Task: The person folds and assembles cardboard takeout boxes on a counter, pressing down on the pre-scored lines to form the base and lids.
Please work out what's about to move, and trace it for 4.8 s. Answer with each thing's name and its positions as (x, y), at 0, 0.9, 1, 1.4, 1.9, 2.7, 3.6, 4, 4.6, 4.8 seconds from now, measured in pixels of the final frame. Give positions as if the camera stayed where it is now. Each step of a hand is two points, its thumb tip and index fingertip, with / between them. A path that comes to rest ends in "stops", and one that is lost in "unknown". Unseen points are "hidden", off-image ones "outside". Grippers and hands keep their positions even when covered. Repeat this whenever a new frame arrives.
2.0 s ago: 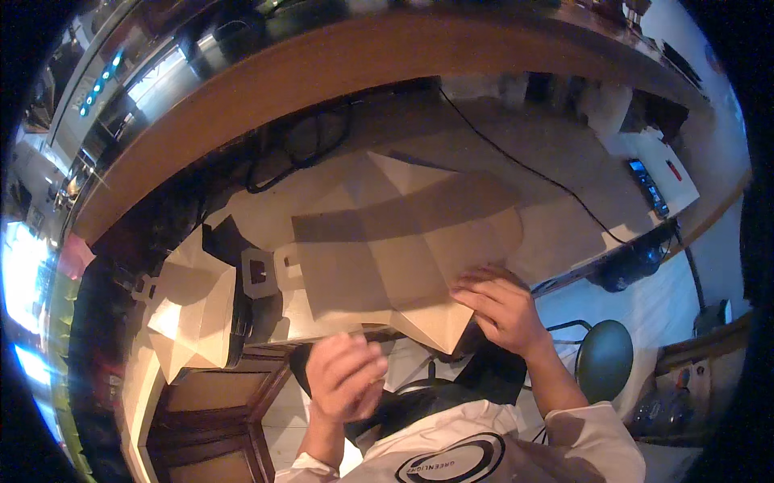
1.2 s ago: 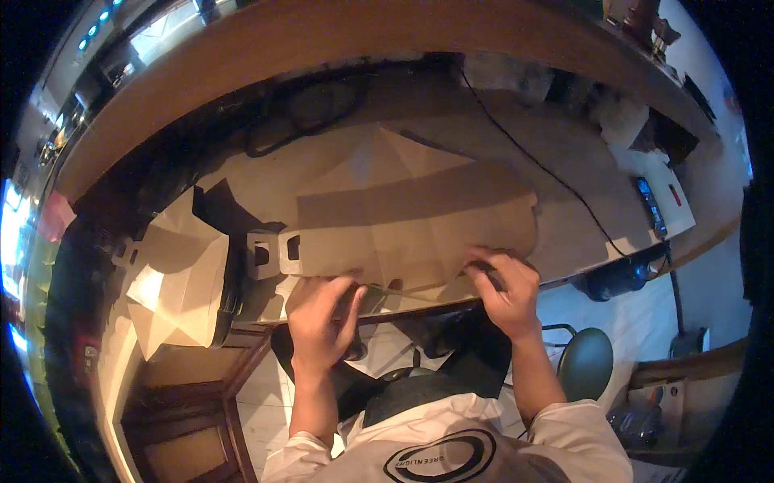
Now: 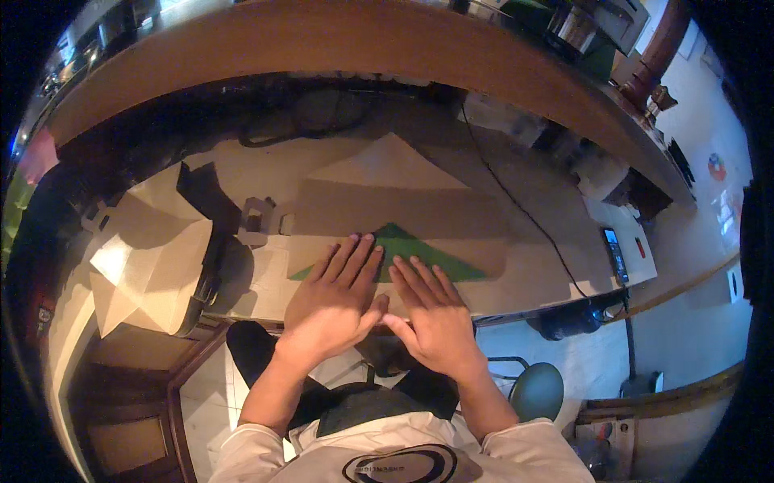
left hand: (383, 298)/(373, 250) (393, 298)/(384, 251) (383, 295)/(373, 247) (381, 291)/(370, 245) (360, 292)/(355, 245) (373, 292)/(368, 244) (384, 295)/(373, 251) stops
right hand: (388, 316)/(401, 269) (417, 375)/(419, 299) (469, 457)/(461, 363) outside/(483, 444) (483, 470)/(487, 410) (423, 318)/(427, 284) (375, 271)/(394, 226) (379, 277)/(395, 231) (443, 330)/(467, 279) (435, 326)/(461, 277)

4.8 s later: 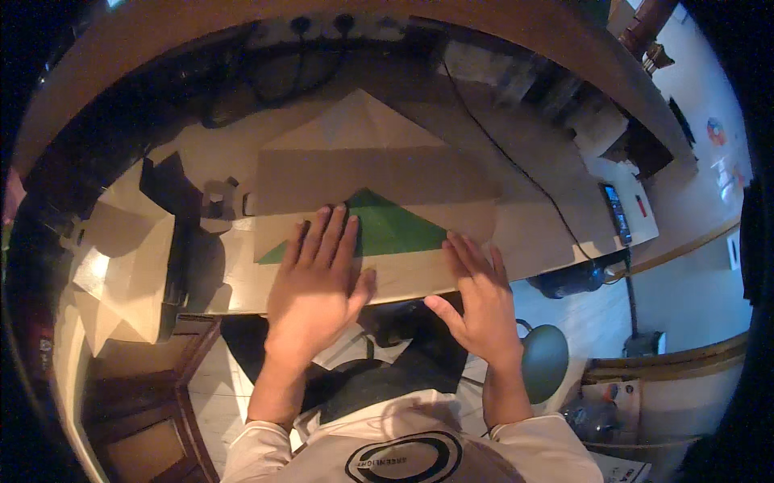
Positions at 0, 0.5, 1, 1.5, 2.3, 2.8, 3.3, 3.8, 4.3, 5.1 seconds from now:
left hand: (368, 275)/(350, 222) (416, 310)/(401, 251) (250, 343)/(271, 334) (217, 358)/(192, 329) (308, 294)/(288, 258) (288, 293)/(285, 272) (293, 292)/(292, 277) (292, 296)/(290, 280) stops
right hand: (427, 301)/(451, 244) (424, 295)/(438, 246) (422, 297)/(437, 246) (424, 295)/(438, 246) (317, 306)/(332, 246) (418, 303)/(429, 243) (317, 343)/(312, 275) (394, 311)/(415, 243) (328, 341)/(320, 273) (309, 343)/(297, 276)

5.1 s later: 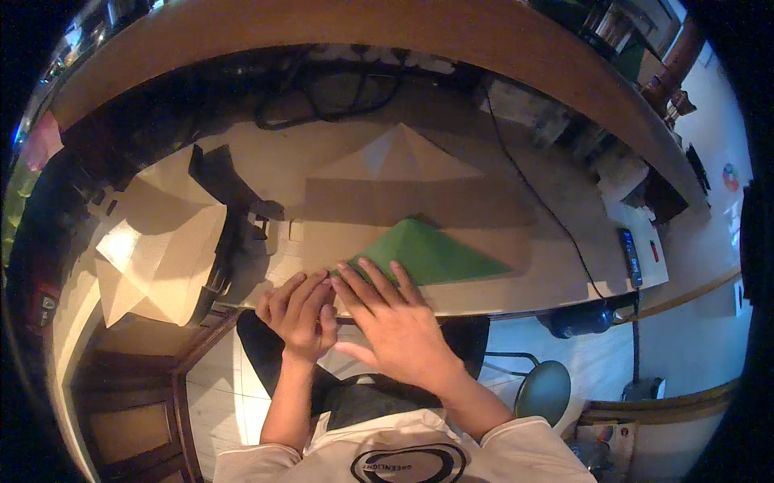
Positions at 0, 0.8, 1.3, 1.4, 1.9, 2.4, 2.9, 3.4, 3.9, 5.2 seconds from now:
left hand: (328, 300)/(325, 284) (328, 302)/(325, 284) (330, 304)/(328, 289) (327, 305)/(322, 288) (314, 306)/(305, 288) (310, 320)/(296, 277) (311, 308)/(311, 283) (310, 304)/(311, 284) (313, 304)/(316, 286) (314, 333)/(302, 279)
right hand: (339, 347)/(339, 282) (349, 340)/(354, 273) (377, 342)/(379, 282) (363, 344)/(358, 284) (338, 342)/(325, 304) (324, 341)/(312, 302) (425, 331)/(449, 272) (474, 323)/(505, 271) (465, 322)/(500, 271) (343, 347)/(326, 303)

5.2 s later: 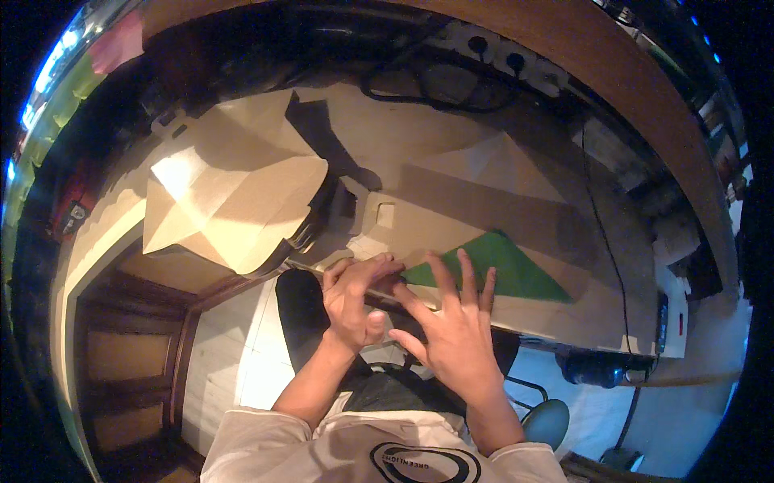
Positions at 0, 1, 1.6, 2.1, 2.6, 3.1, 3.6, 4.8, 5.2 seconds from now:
brown and green cardboard box blank: (490, 221) (491, 222) (498, 224) (512, 253) (571, 265) (509, 252) (490, 237) (479, 242) (485, 240)
left hand: (382, 315)/(381, 257) (384, 296)/(387, 272) (395, 295)/(398, 277) (397, 423)/(394, 387) (427, 278)/(462, 240) (441, 338)/(453, 324) (468, 284)/(491, 256) unknown
right hand: (396, 334)/(394, 287) (501, 340)/(547, 292) (536, 325)/(580, 291) (515, 331)/(528, 319) (533, 364)/(559, 336) (503, 352)/(510, 330) (494, 299)/(514, 273) (525, 348)/(545, 324) (513, 347)/(532, 321)

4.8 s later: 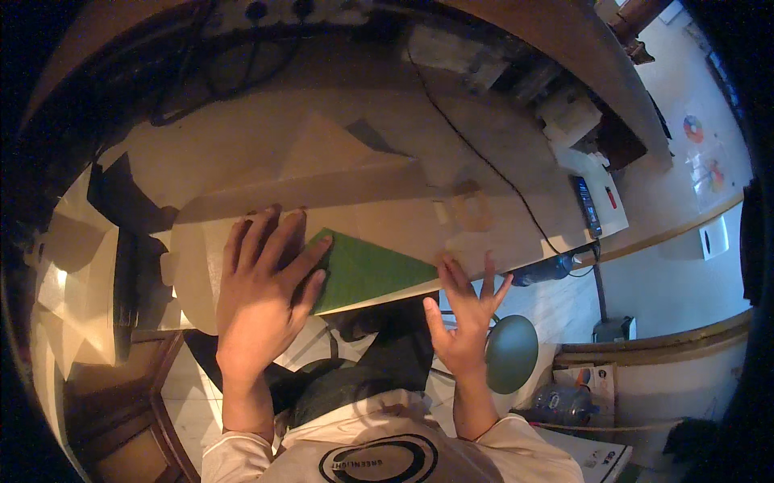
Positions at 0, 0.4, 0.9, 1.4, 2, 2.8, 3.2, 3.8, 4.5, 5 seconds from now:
brown and green cardboard box blank: (321, 215) (318, 214) (318, 213) (323, 212) (313, 213) (296, 221) (298, 219) (300, 214) (314, 215) (306, 210)
right hand: (425, 303)/(436, 270) (410, 308)/(418, 274) (391, 314)/(400, 277) (397, 313)/(406, 276) (420, 302)/(428, 263) (271, 362)/(247, 331) (298, 350)/(267, 324) (344, 333)/(330, 297) (410, 304)/(422, 266) (410, 305)/(425, 265)

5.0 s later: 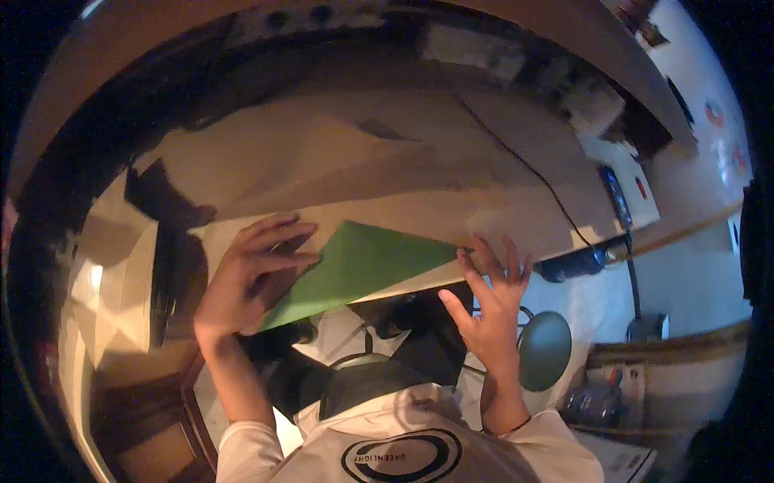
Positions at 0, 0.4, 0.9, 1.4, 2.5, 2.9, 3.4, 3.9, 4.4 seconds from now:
left hand: (290, 279)/(314, 256) (304, 275)/(324, 253) (310, 275)/(329, 250) (303, 275)/(325, 252) (292, 279)/(316, 258) (291, 281)/(316, 259) (309, 276)/(327, 252) (309, 278)/(327, 248) (301, 259)/(310, 204)
right hand: (441, 296)/(455, 257) (372, 323)/(367, 283) (317, 345)/(293, 313) (343, 332)/(323, 296) (457, 283)/(471, 246) (436, 289)/(452, 251) (364, 330)/(360, 287) (321, 355)/(302, 318) (358, 293)/(373, 227)

